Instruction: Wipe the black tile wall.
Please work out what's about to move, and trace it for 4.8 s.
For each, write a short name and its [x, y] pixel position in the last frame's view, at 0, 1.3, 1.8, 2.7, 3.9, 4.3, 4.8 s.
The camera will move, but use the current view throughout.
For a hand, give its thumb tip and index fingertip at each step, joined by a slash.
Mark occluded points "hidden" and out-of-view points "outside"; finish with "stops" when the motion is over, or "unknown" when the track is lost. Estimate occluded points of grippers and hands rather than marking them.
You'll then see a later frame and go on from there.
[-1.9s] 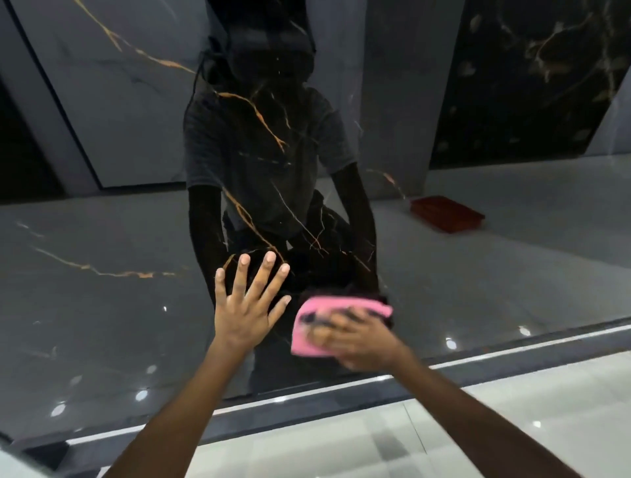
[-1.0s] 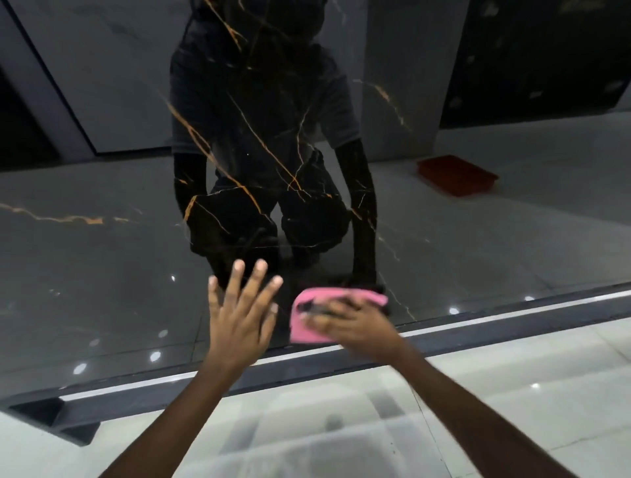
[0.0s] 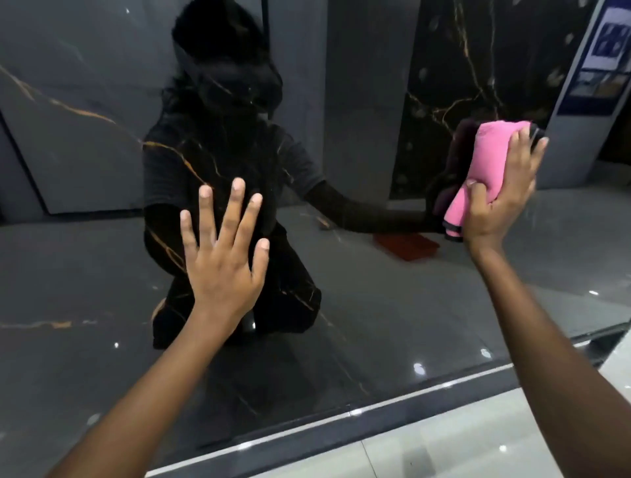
pink cleaning cloth with black trim: [493, 172] outside outside outside [593, 7] [418, 232] [479, 171]
left hand: [262, 236]/[251, 193] outside outside outside [377, 130]/[372, 72] [372, 145]/[369, 91] [362, 232]/[362, 194]
right hand: [473, 178]/[516, 134] outside [420, 16]/outside outside [572, 34]/outside [411, 249]/[390, 218] [453, 197]/[474, 145]

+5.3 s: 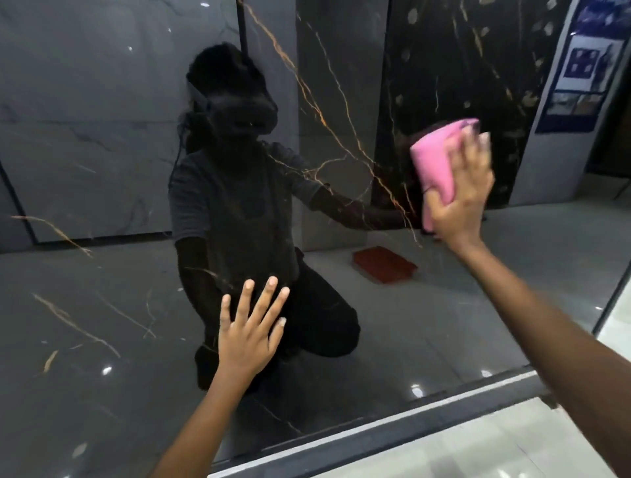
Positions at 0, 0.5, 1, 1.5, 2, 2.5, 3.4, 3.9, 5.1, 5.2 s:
pink cleaning cloth with black trim: [444, 168] [344, 317] [318, 355] [432, 274] [379, 344] [364, 426] [394, 271] [363, 225] outside outside
left hand: [281, 316]/[280, 284] [276, 329]/[272, 298] [261, 342]/[256, 313] [282, 367]/[282, 341] [294, 380]/[298, 355] [303, 379]/[308, 357] [315, 255]/[311, 218] [303, 165]/[299, 116] [382, 55]/outside [425, 49]/outside
right hand: [428, 189]/[455, 142] [343, 333]/[319, 311] [319, 381]/[295, 362] [417, 282]/[447, 254] [381, 356]/[372, 334] [379, 430]/[340, 432] [401, 276]/[393, 239] [356, 252]/[341, 208] [373, 42]/outside [437, 0]/outside

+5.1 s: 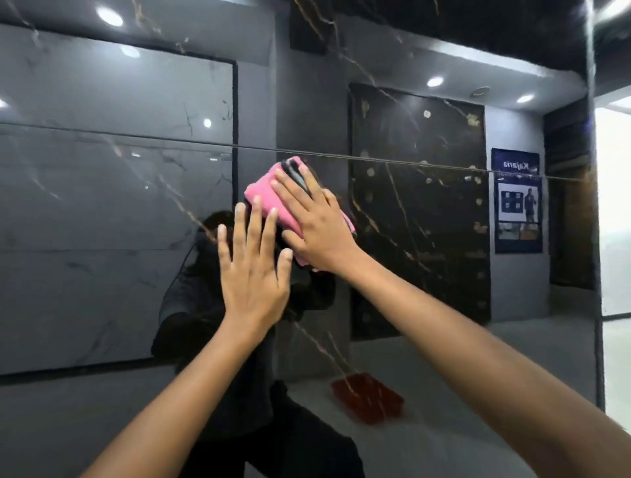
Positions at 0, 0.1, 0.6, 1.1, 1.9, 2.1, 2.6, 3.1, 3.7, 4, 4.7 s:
pink cleaning cloth with black trim: [294, 205] [322, 192] [408, 228] [473, 200] [372, 366] [395, 331] [367, 447] [456, 319] [472, 349] outside outside
left hand: [285, 245]/[265, 205] [319, 239]/[300, 200] [336, 226]/[322, 191] [330, 283]/[319, 248] [321, 336]/[311, 300] [328, 370]/[317, 331] [321, 399]/[321, 363] [334, 455]/[333, 419] outside/[344, 456] outside/[344, 460] outside
right hand: [285, 231]/[277, 182] [330, 205]/[328, 158] [400, 252]/[398, 203] [450, 218]/[465, 177] [372, 391]/[355, 356] [405, 343]/[394, 303] [365, 467]/[336, 447] [438, 354]/[443, 314] [455, 373]/[462, 336] outside outside

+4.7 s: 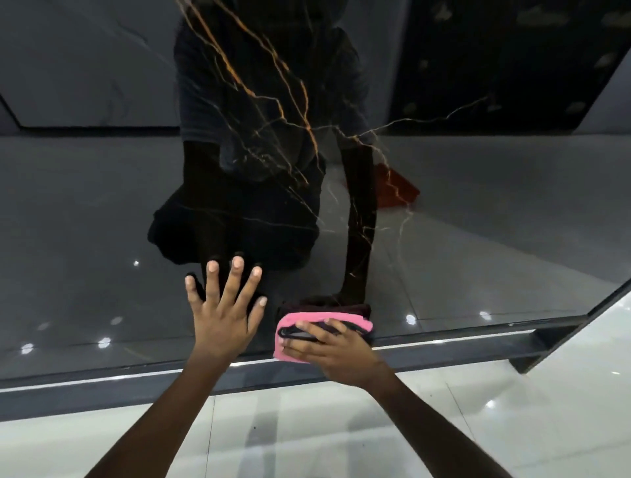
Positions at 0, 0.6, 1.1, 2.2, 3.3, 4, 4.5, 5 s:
pink cleaning cloth with black trim: [317, 335] [319, 350] [516, 248] [420, 201] hidden hidden hidden hidden
left hand: [262, 292]/[253, 262] [272, 298]/[263, 265] [334, 276]/[342, 247] [312, 145]/[311, 74] unknown
right hand: [322, 342]/[289, 332] [335, 352]/[300, 345] [488, 252]/[543, 228] [430, 215]/[408, 162] unknown

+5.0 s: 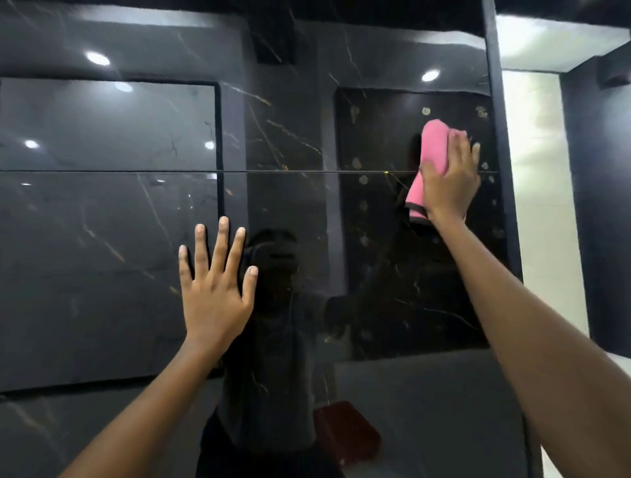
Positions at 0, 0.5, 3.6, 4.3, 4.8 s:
pink cleaning cloth with black trim: [436, 169] [410, 224] hidden outside outside
left hand: [250, 264]/[234, 226] [263, 331]/[255, 290] outside outside outside
right hand: [412, 168]/[438, 132] [402, 240]/[406, 196] unknown

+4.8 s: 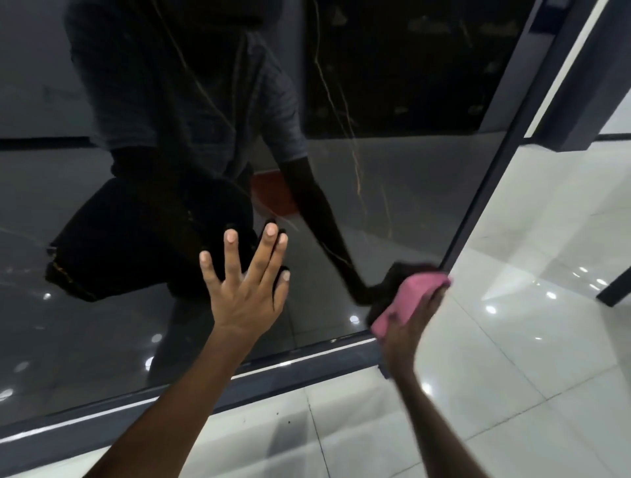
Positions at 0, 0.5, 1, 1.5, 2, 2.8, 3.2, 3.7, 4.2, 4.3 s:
pink cleaning cloth with black trim: [409, 301] [555, 58] [400, 147] [333, 171] outside outside hidden [380, 35] [319, 435] outside
left hand: [284, 268]/[276, 233] [250, 183]/[226, 118] [258, 163]/[237, 81] outside unknown
right hand: [377, 310]/[412, 285] [522, 71]/outside [412, 152]/[419, 88] [322, 211]/[287, 159] unknown

